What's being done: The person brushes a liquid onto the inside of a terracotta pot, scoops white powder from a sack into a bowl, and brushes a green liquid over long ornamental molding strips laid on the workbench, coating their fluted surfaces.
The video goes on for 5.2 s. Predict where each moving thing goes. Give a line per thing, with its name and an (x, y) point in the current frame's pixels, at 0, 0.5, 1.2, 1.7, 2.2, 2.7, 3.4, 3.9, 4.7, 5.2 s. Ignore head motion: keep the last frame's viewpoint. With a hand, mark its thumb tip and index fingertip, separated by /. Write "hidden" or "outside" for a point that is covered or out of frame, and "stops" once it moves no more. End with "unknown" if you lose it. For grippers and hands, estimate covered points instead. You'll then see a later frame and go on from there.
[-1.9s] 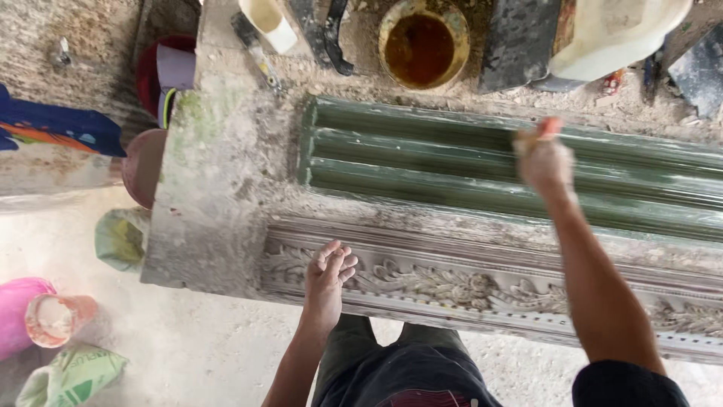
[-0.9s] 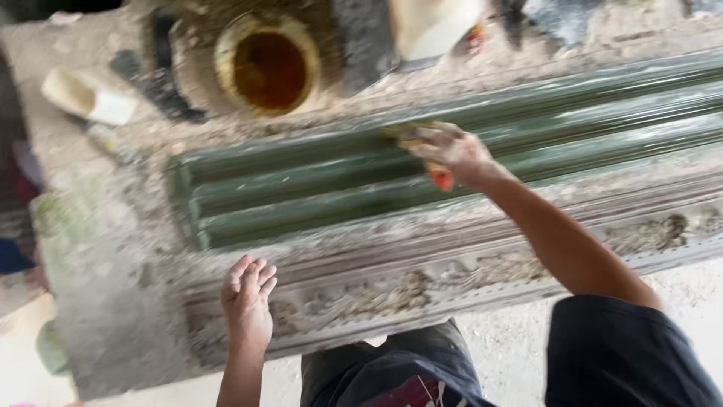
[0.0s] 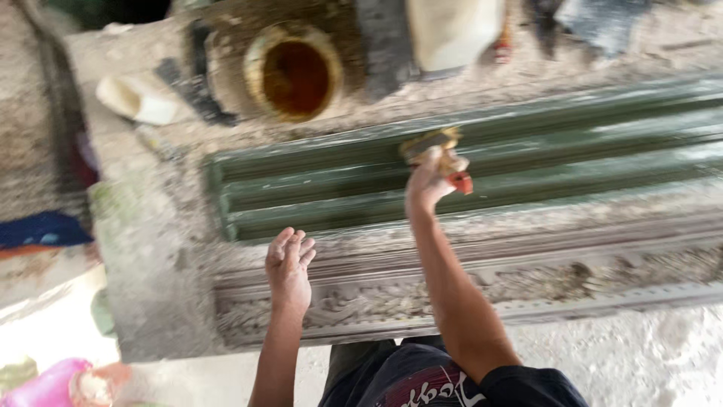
wide paintbrush with red-tipped wooden handle: (442, 158) (255, 173) (704, 202) (667, 201) (642, 220) (679, 213) (250, 224) (500, 188) (263, 185) (390, 202)
left hand: (295, 240)/(291, 233) (232, 274)/(232, 267) (281, 224)/(284, 228) (266, 225)/(266, 228) (287, 218)/(284, 213) (288, 237)/(299, 242) (236, 319)/(249, 324) (278, 272)/(277, 266) (233, 272)/(234, 267) (240, 262)/(235, 259)
right hand: (437, 147)/(450, 153) (253, 177)/(263, 174) (719, 187)/(699, 176) (674, 190)/(685, 191) (647, 211)/(654, 210) (687, 199)/(694, 194) (248, 235)/(245, 229) (500, 205)/(486, 188) (260, 198)/(270, 194) (402, 222)/(383, 208)

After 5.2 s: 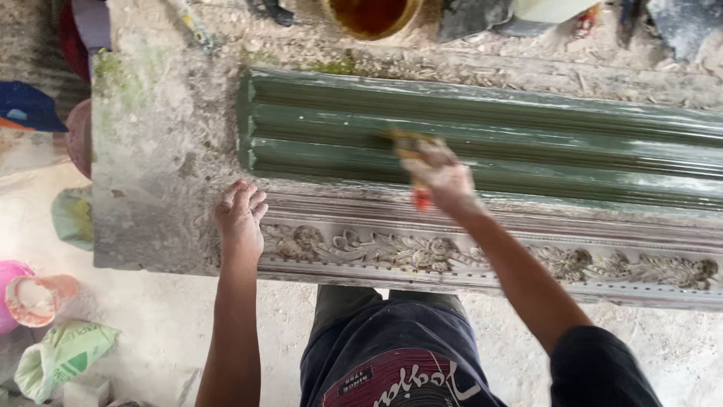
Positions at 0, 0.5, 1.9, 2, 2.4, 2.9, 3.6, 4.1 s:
wide paintbrush with red-tipped wooden handle: (415, 164) outside (337, 129) (282, 122) (301, 139) (346, 169) outside (547, 209)
left hand: (248, 189)/(242, 185) (283, 187)/(277, 184) (231, 197)/(232, 190) (224, 202)/(225, 197) (235, 211)/(237, 206) (264, 194)/(264, 187) (457, 203)/(447, 195) (508, 184)/(500, 176)
right hand: (420, 186)/(406, 168) outside/(720, 172) (319, 127)/(340, 123) (270, 125)/(276, 115) (302, 150)/(278, 149) (350, 176)/(346, 163) outside (552, 202)/(560, 196)

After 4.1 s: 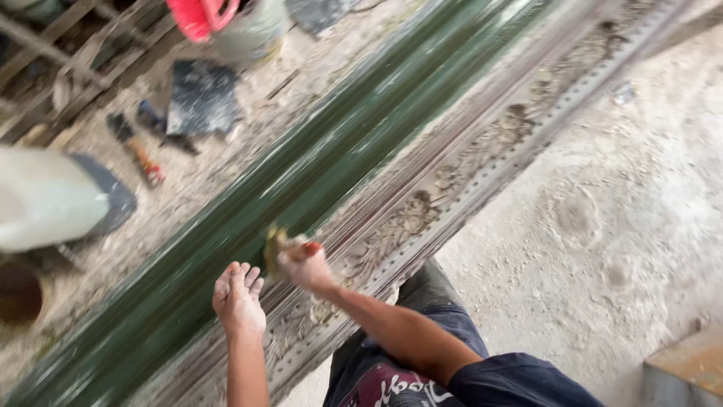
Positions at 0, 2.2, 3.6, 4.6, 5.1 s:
wide paintbrush with red-tipped wooden handle: (289, 250) outside (518, 4) (420, 92) outside
left hand: (236, 270)/(235, 266) (455, 80)/(444, 85) (434, 114)/(427, 119) (376, 232)/(371, 230) (449, 105)/(440, 110)
right hand: (287, 243)/(289, 233) outside (523, 11)/(516, 18) (430, 102)/(414, 102) outside

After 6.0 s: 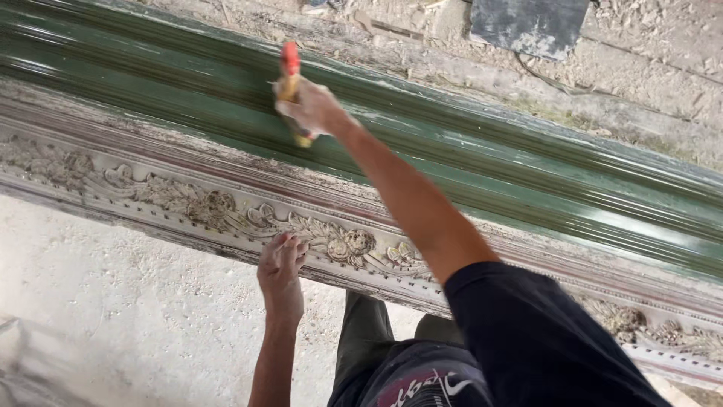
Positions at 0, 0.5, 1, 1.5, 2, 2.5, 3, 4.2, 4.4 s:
wide paintbrush with red-tipped wooden handle: (294, 95) (489, 194) outside outside (701, 241) (275, 107) (453, 172) (506, 147) (353, 87)
left hand: (292, 244)/(293, 235) (359, 232)/(359, 227) (509, 247)/(498, 238) (532, 247)/(520, 238) (454, 216)/(446, 210) (300, 240)/(298, 232) (342, 229)/(342, 223) (386, 204)/(384, 199) (298, 210)/(298, 205)
right hand: (281, 106)/(281, 90) (493, 208)/(482, 189) outside outside (682, 237)/(689, 229) (268, 112)/(272, 101) (459, 192)/(449, 168) (490, 148)/(493, 144) (341, 93)/(349, 83)

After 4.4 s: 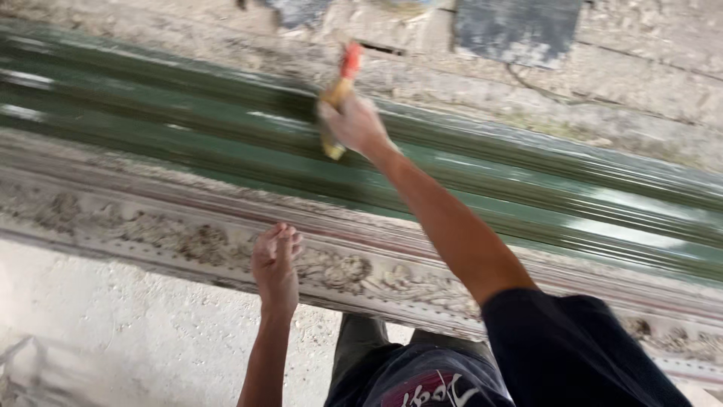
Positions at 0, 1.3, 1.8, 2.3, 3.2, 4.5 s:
wide paintbrush with red-tipped wooden handle: (338, 99) outside outside outside (225, 74) outside
left hand: (288, 234)/(288, 226) (505, 239)/(494, 230) (523, 239)/(508, 230) (486, 240)/(481, 232) (257, 261)/(259, 253) (415, 296)/(410, 285)
right hand: (325, 107)/(333, 95) outside outside outside (235, 87)/(227, 68) (712, 191)/outside

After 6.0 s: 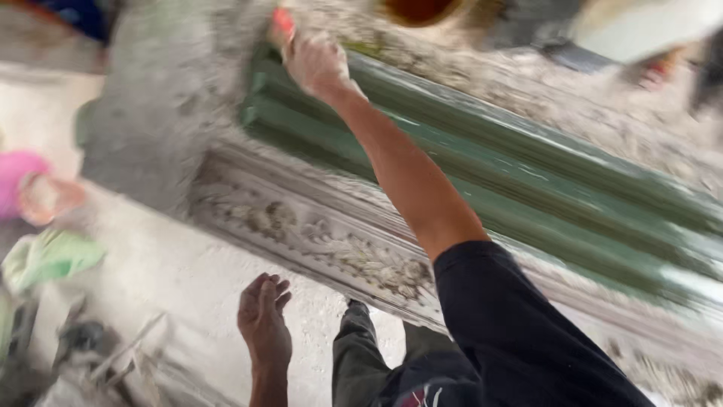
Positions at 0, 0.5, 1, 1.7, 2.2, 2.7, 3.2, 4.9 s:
wide paintbrush with red-tipped wooden handle: (285, 34) outside (409, 108) (338, 35) (324, 99) (282, 74) (512, 223) hidden
left hand: (267, 288)/(268, 279) (310, 240)/(312, 232) (309, 197)/(314, 190) (193, 160)/(203, 156) (212, 156)/(220, 152) (220, 162)/(229, 157) (271, 178)/(273, 171) (437, 245)/(429, 234)
right hand: (283, 32)/(300, 24) outside (398, 119)/(407, 110) (329, 56)/(343, 43) (323, 112)/(339, 97) (271, 85)/(275, 69) (505, 232)/(507, 217) unknown

